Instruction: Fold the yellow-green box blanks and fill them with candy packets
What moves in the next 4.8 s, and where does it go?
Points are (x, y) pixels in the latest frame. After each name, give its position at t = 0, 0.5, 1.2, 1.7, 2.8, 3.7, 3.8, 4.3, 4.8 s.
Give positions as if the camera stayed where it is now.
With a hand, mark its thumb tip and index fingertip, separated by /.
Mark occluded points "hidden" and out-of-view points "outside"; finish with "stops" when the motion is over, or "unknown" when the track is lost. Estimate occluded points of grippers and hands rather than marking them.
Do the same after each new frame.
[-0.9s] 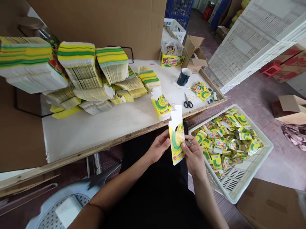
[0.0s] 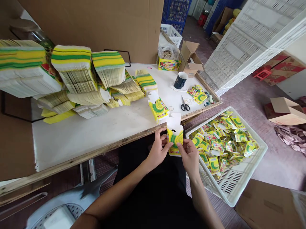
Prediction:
yellow-green candy box: (175, 138) (178, 153) (177, 150) (177, 153) hidden hidden hidden hidden hidden
yellow-green candy box: (158, 107) (158, 107) (158, 107) (158, 107) (162, 108) (180, 127) (182, 127) (179, 138) (178, 141)
left hand: (174, 141)/(167, 130) (179, 157)/(175, 145) (174, 153)/(178, 140) (177, 153)/(175, 137) (161, 126)/(167, 122) (176, 149)/(187, 146) (175, 151)/(185, 145) (176, 144)/(183, 135) (176, 137)/(177, 141)
right hand: (177, 143)/(180, 142) (184, 146)/(182, 143) (183, 149)/(181, 140) (179, 147)/(181, 137) (184, 140)/(180, 138) (186, 137)/(184, 135) (186, 137)/(186, 134) (180, 143)/(180, 139) (179, 144)/(181, 146)

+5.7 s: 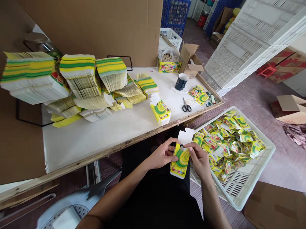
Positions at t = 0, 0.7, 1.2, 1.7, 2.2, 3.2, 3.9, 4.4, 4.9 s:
yellow-green candy box: (181, 158) (180, 150) (177, 152) (177, 153) (178, 151) hidden hidden hidden hidden
yellow-green candy box: (160, 109) (160, 109) (160, 109) (160, 109) (160, 109) (160, 108) (182, 134) (173, 140) (175, 140)
left hand: (182, 159)/(179, 146) (179, 152)/(180, 138) (178, 151)/(179, 138) (179, 152)/(178, 138) (180, 152)/(179, 137) (162, 118)/(164, 117) (178, 162)/(185, 151) (170, 140)/(179, 135) (174, 139)/(173, 133)
right hand: (189, 147)/(184, 148) (183, 148)/(184, 140) (181, 148)/(182, 139) (178, 147)/(182, 139) (182, 145)/(181, 136) (191, 141)/(189, 140) (190, 142)/(189, 141) (179, 145)/(178, 142) (178, 145)/(179, 147)

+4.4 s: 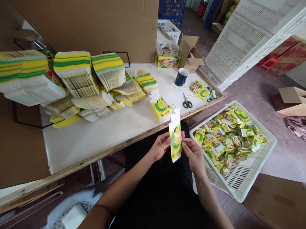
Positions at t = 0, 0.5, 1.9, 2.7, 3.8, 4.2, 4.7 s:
yellow-green candy box: (175, 138) (178, 138) (183, 152) hidden hidden hidden hidden
yellow-green candy box: (161, 107) (161, 107) (161, 107) (161, 107) (184, 147) (177, 144) (177, 143)
left hand: (172, 138)/(181, 133) (176, 137)/(175, 130) (180, 152)/(183, 138) (182, 136)/(184, 121) (176, 144)/(185, 132) (178, 143)/(182, 136) (179, 142)/(181, 136)
right hand: (182, 142)/(181, 139) (181, 142)/(182, 144) (184, 147)/(185, 138) (221, 139)/(226, 139) (188, 141)/(183, 142) (182, 144)/(178, 141) (179, 146)/(179, 143)

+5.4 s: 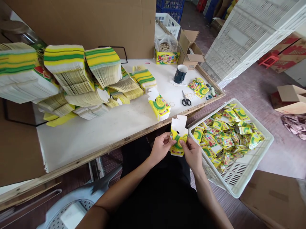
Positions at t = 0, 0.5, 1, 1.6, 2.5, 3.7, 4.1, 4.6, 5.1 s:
yellow-green candy box: (178, 139) (181, 145) (181, 148) (180, 147) hidden hidden hidden hidden hidden
yellow-green candy box: (160, 105) (160, 105) (160, 105) (160, 105) (160, 105) (178, 142) (177, 140) (181, 142) (182, 150)
left hand: (178, 140)/(176, 137) (180, 146)/(178, 134) (181, 149)/(179, 131) (181, 147)/(180, 133) (178, 126)/(174, 110) (175, 146)/(182, 135) (178, 137)/(179, 136) (180, 145)/(178, 130) (182, 150)/(181, 134)
right hand: (180, 140)/(180, 144) (185, 141)/(186, 133) (189, 140)/(189, 132) (182, 143)/(185, 134) (209, 136)/(215, 133) (183, 144)/(184, 140) (181, 142)/(181, 142) (187, 142)/(187, 132) (192, 140)/(188, 136)

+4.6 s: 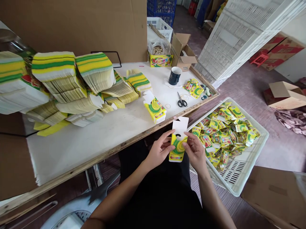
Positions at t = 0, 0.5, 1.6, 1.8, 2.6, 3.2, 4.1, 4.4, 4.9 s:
yellow-green candy box: (178, 144) (179, 152) (177, 150) (184, 149) hidden hidden hidden hidden hidden
yellow-green candy box: (155, 108) (155, 108) (155, 108) (155, 108) (173, 124) (174, 141) (171, 139) (174, 135) (175, 136)
left hand: (177, 147)/(174, 132) (178, 152)/(177, 136) (178, 147)/(177, 135) (180, 145)/(181, 132) (166, 135)/(172, 128) (167, 142)/(170, 127) (170, 137)/(173, 138) (170, 140)/(164, 125) (174, 144)/(165, 124)
right hand: (183, 143)/(184, 134) (188, 141)/(185, 138) (180, 142)/(180, 136) (190, 139)/(190, 135) (189, 136)/(179, 136) (180, 143)/(178, 142) (174, 143)/(175, 145) (177, 139)/(179, 142) (176, 141)/(179, 143)

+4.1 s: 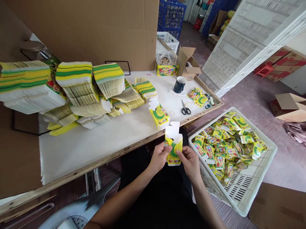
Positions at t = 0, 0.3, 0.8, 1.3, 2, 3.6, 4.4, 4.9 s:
yellow-green candy box: (174, 147) (177, 142) (178, 144) (179, 145) (180, 147) (182, 159) (181, 158) (179, 156)
left hand: (173, 145)/(175, 145) (173, 147)/(167, 132) (176, 152)/(168, 131) (177, 152)/(170, 132) (177, 153)/(173, 133) (182, 162)/(178, 142) (180, 159)/(180, 143) (178, 158)/(179, 141)
right hand: (176, 151)/(177, 153) (180, 147)/(182, 150) (179, 149)/(182, 151) (179, 151)/(182, 151) (182, 155)/(182, 154) unknown

